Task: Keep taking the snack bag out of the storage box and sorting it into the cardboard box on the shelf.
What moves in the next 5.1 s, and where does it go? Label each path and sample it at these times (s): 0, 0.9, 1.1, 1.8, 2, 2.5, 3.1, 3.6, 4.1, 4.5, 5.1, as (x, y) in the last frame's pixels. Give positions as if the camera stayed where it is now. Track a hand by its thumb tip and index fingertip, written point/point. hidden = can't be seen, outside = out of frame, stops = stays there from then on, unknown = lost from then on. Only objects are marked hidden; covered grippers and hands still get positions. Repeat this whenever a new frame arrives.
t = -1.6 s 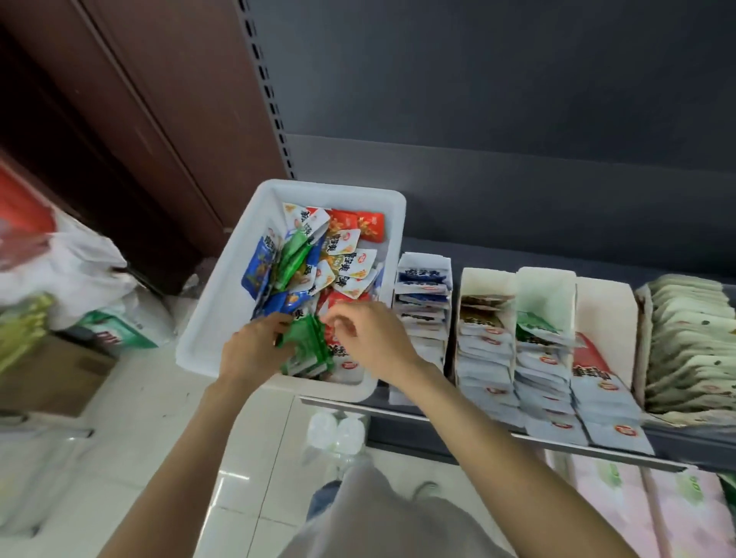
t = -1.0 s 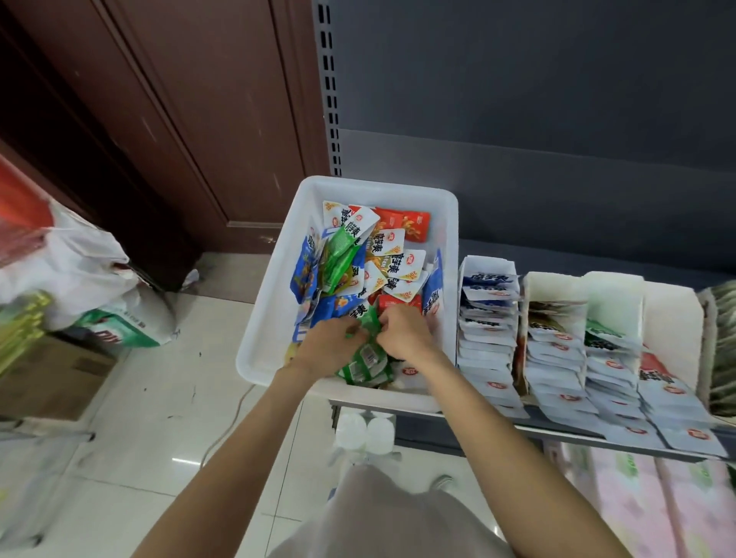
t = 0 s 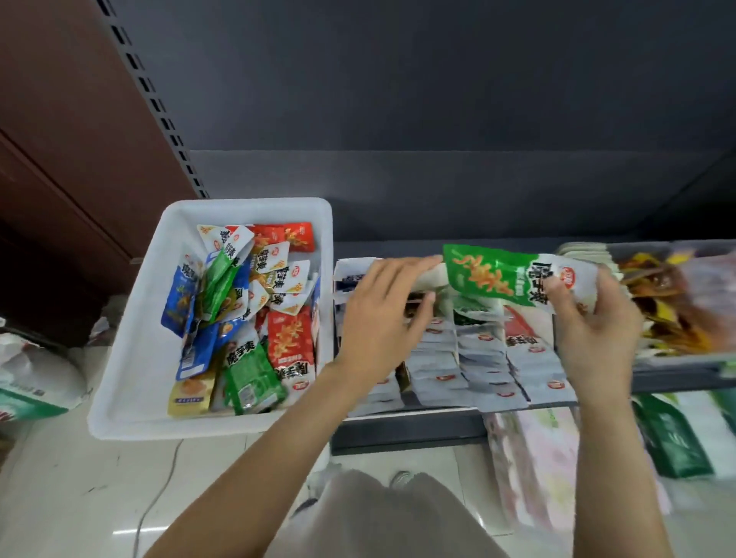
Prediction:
green snack bag: (517, 277) (472, 305) (472, 305) (472, 305) (472, 305) hidden hidden hidden hidden hidden hidden
green snack bag: (222, 265) (222, 265) (222, 265) (216, 268) (216, 261) (336, 283) (486, 278) (473, 297) stops
red snack bag: (292, 349) (292, 349) (292, 349) (292, 349) (292, 349) (292, 349) (292, 349) (292, 349) (292, 349) (271, 362) (310, 282)
left hand: (429, 287)/(433, 261) (398, 291)/(394, 294) (251, 293)/(245, 281) (209, 280)/(199, 257) (203, 265)/(202, 258) (272, 274)/(271, 266) (464, 317)/(467, 290) (433, 298)/(436, 288) (274, 366)/(255, 315) (261, 338)/(250, 316) (283, 290)/(292, 272)
right hand: (548, 274)/(551, 276) (459, 278)/(441, 258) (338, 286)/(318, 278) (244, 243)/(233, 237) (219, 218)/(220, 214) (369, 279)/(368, 268) (516, 270)/(507, 261) (480, 295)/(464, 274) (287, 348)/(268, 331) (272, 330)/(265, 325) (316, 300)/(330, 286)

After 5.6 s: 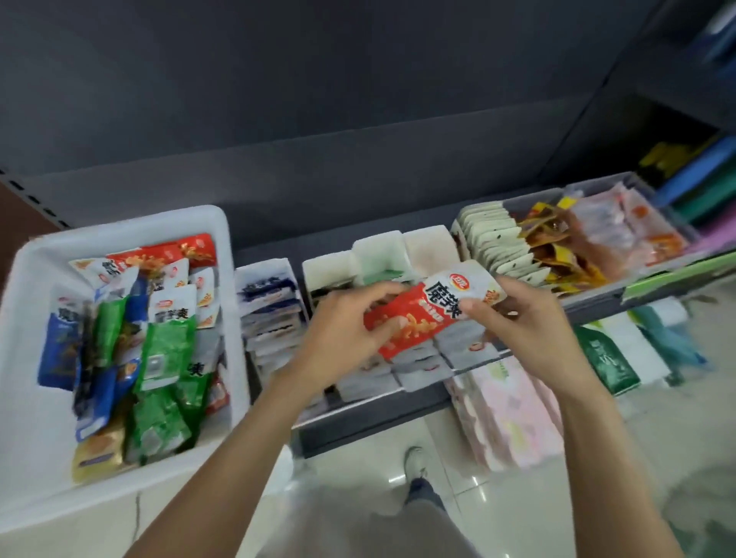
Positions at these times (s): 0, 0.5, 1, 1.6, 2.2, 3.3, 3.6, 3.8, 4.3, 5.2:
red snack bag: (434, 306) (461, 232) (440, 295) stops
green snack bag: (168, 339) (168, 339) (168, 339) (168, 339) (171, 339) (394, 227) (390, 248) (384, 275) (371, 277) (340, 280)
green snack bag: (112, 316) (112, 316) (112, 316) (112, 316) (112, 316) (112, 316) (112, 316) (112, 316) (112, 316) (94, 312)
left hand: (406, 315)/(410, 280) (466, 331)/(439, 301) (449, 317)/(448, 325) (342, 313)/(331, 308) (185, 357)/(134, 324) (348, 297)/(351, 274) (388, 298)/(385, 292) (383, 303)/(385, 298) (157, 322)/(156, 305) (48, 313)/(66, 303)
right hand: (461, 298)/(459, 289) (486, 213)/(484, 203) (454, 271)/(444, 278) (361, 287)/(341, 286) (149, 313)/(173, 307) (426, 218)/(434, 206) (411, 232)/(407, 225) (406, 262)/(395, 262) (350, 270)/(315, 258) (128, 304)/(133, 274)

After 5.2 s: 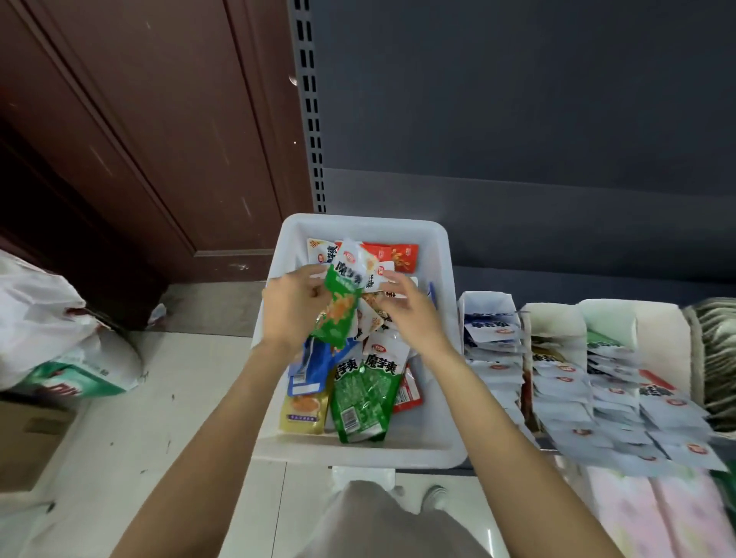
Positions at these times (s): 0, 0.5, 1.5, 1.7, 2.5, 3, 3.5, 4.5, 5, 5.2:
green snack bag: (344, 293) (532, 315) (617, 345) stops
blue snack bag: (355, 337) (355, 337) (355, 337) (355, 337) (338, 345) (363, 295) (477, 299) (488, 309) (493, 305) (493, 305)
left hand: (317, 284)/(327, 279) (500, 300)/(509, 261) (604, 364)/(604, 357) (616, 341)/(608, 333) (333, 340)/(323, 320) (325, 299)/(323, 285) (447, 312)/(454, 285) (495, 346)/(494, 321) (338, 345)/(324, 319) (336, 344)/(330, 314)
right hand: (376, 296)/(380, 270) (547, 313)/(548, 315) (629, 333)/(597, 327) (634, 334)/(615, 305) (360, 331)/(346, 304) (383, 270)/(382, 271) (494, 284)/(504, 266) (504, 294)/(485, 298) (374, 308)/(380, 297) (356, 314)/(375, 304)

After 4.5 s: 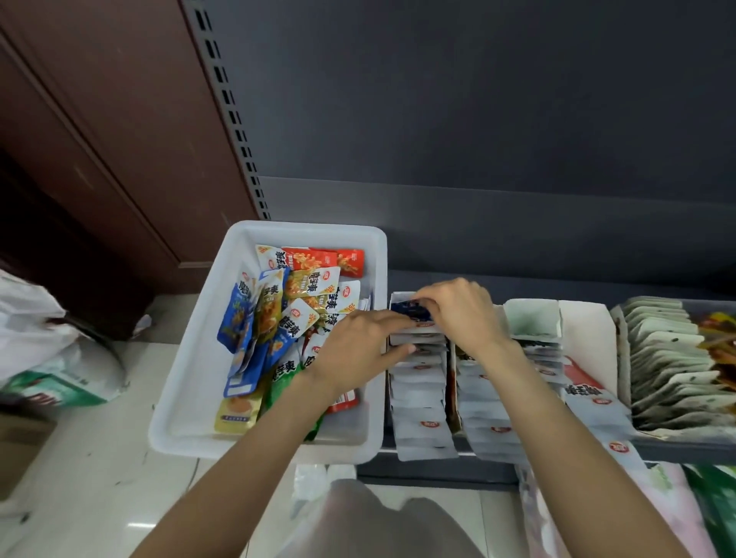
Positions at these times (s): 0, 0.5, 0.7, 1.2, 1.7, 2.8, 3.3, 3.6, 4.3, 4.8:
blue snack bag: (287, 331) (287, 331) (285, 329) (338, 304) (453, 265) (413, 306) (418, 299) stops
green snack bag: (321, 376) (321, 376) (321, 376) (321, 376) (321, 376) (321, 376) (294, 382) (303, 345) (435, 330) (597, 310)
left hand: (412, 344)/(415, 320) (273, 346)/(261, 321) (273, 346)/(269, 317) (311, 326)/(311, 296) (414, 280)/(415, 269) (342, 297)/(340, 288) (279, 361)/(275, 367) (301, 338)/(296, 323) (407, 319)/(415, 288) (530, 367)/(535, 337)
right hand: (428, 294)/(413, 298) (303, 309)/(314, 299) (296, 317)/(317, 307) (367, 277)/(366, 276) (471, 259)/(479, 248) (406, 295)/(409, 289) (297, 390)/(305, 374) (300, 375)/(297, 364) (456, 334)/(469, 326) (641, 313)/(636, 314)

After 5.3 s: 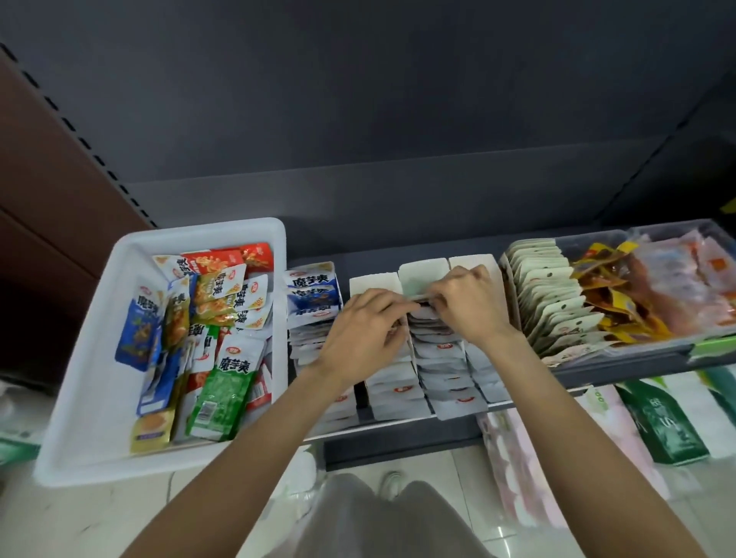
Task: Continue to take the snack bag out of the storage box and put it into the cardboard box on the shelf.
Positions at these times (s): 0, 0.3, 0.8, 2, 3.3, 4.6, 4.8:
green snack bag: (222, 397) (225, 393) (230, 386) (493, 255) (427, 298) stops
green snack bag: hidden hidden hidden (220, 387) (220, 387) (248, 348) (387, 290)
left hand: (403, 324)/(415, 303) (251, 323)/(249, 312) (236, 409)/(209, 368) (407, 298)/(409, 269) (196, 330)/(189, 324) (246, 345)/(240, 326) (266, 287)/(269, 272)
right hand: (439, 293)/(429, 299) (354, 291)/(337, 276) (231, 358)/(217, 353) (533, 266)/(534, 254) (275, 309)/(258, 304) (275, 315)/(265, 324) (426, 284)/(415, 280)

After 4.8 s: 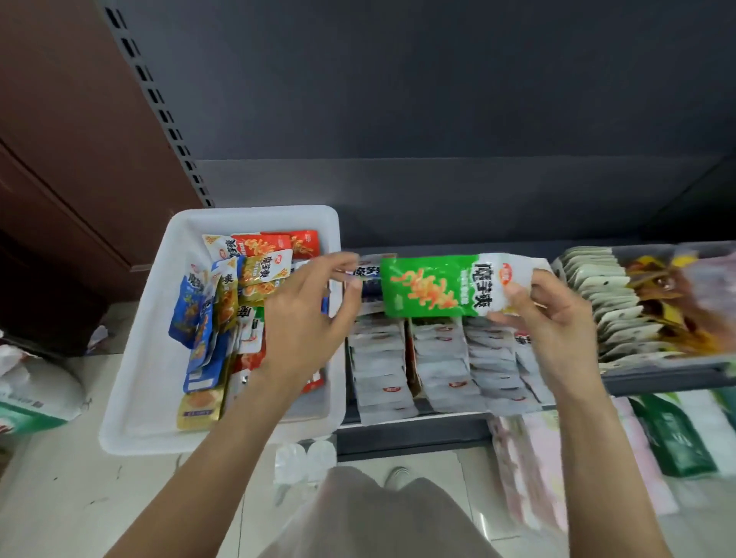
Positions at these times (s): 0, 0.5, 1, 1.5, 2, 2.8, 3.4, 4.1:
green snack bag: (463, 285) (580, 257) (476, 287) (475, 280) stops
blue snack bag: hidden hidden hidden hidden hidden (219, 303) (269, 281) (414, 227)
gold snack bag: hidden hidden hidden hidden hidden (236, 315) (221, 343) (221, 343)
left hand: (355, 273)/(354, 258) (478, 338)/(479, 309) (474, 339)/(482, 313) (456, 305)/(461, 286) (229, 347)/(219, 324) (231, 326)/(223, 310) (237, 306)/(239, 293) (351, 311)/(366, 295)
right hand: (507, 282)/(499, 277) (626, 268)/(619, 261) (486, 278)/(475, 275) (530, 246)/(523, 230) (263, 326)/(249, 320) (246, 297)/(254, 284) (283, 279)/(313, 237) (434, 224)/(442, 219)

